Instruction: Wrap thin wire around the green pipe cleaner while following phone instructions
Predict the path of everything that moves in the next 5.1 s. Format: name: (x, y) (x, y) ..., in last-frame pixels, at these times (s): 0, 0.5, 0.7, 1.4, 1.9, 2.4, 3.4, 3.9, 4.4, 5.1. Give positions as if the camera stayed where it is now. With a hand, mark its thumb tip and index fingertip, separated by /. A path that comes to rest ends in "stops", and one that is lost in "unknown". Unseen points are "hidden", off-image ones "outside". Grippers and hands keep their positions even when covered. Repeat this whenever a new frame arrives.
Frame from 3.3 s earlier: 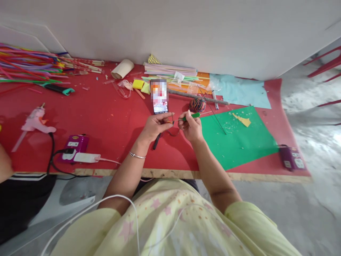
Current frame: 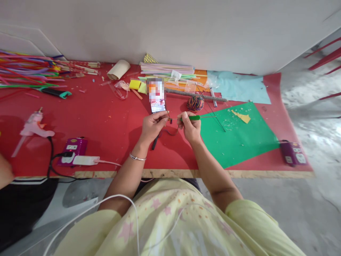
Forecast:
green pipe cleaner stick: (191, 118) (190, 122) (188, 123) (184, 130) (183, 130) (183, 131) (177, 131) (175, 131) (173, 129) (179, 126)
thin dark wire: (171, 121) (171, 120) (170, 120) (167, 117) (166, 115) stops
left hand: (169, 118)/(168, 112) (166, 117)/(167, 112) (165, 116)/(166, 112) (165, 116)/(163, 111) (165, 115)/(162, 111) (165, 115)/(163, 110) (168, 116)/(164, 107) (164, 115)/(160, 107) (166, 115)/(162, 107) (164, 117)/(162, 110)
right hand: (184, 113)/(178, 118) (180, 118)/(175, 121) (178, 120)/(174, 123) (173, 127)/(169, 124) (173, 128)/(169, 123) (172, 128)/(168, 123) (168, 130)/(167, 123) (166, 129)/(164, 125) (164, 128)/(163, 124) (169, 127)/(168, 118)

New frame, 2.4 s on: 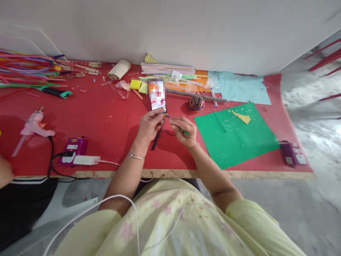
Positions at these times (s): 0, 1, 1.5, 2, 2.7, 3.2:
green pipe cleaner stick: (183, 131) (178, 131) (176, 132) (173, 129) (180, 127) (182, 126)
right hand: (173, 128)/(169, 123) (169, 130)/(168, 123) (166, 129)/(165, 126) (165, 128)/(164, 124) (170, 127)/(169, 119) (172, 128)/(170, 121)

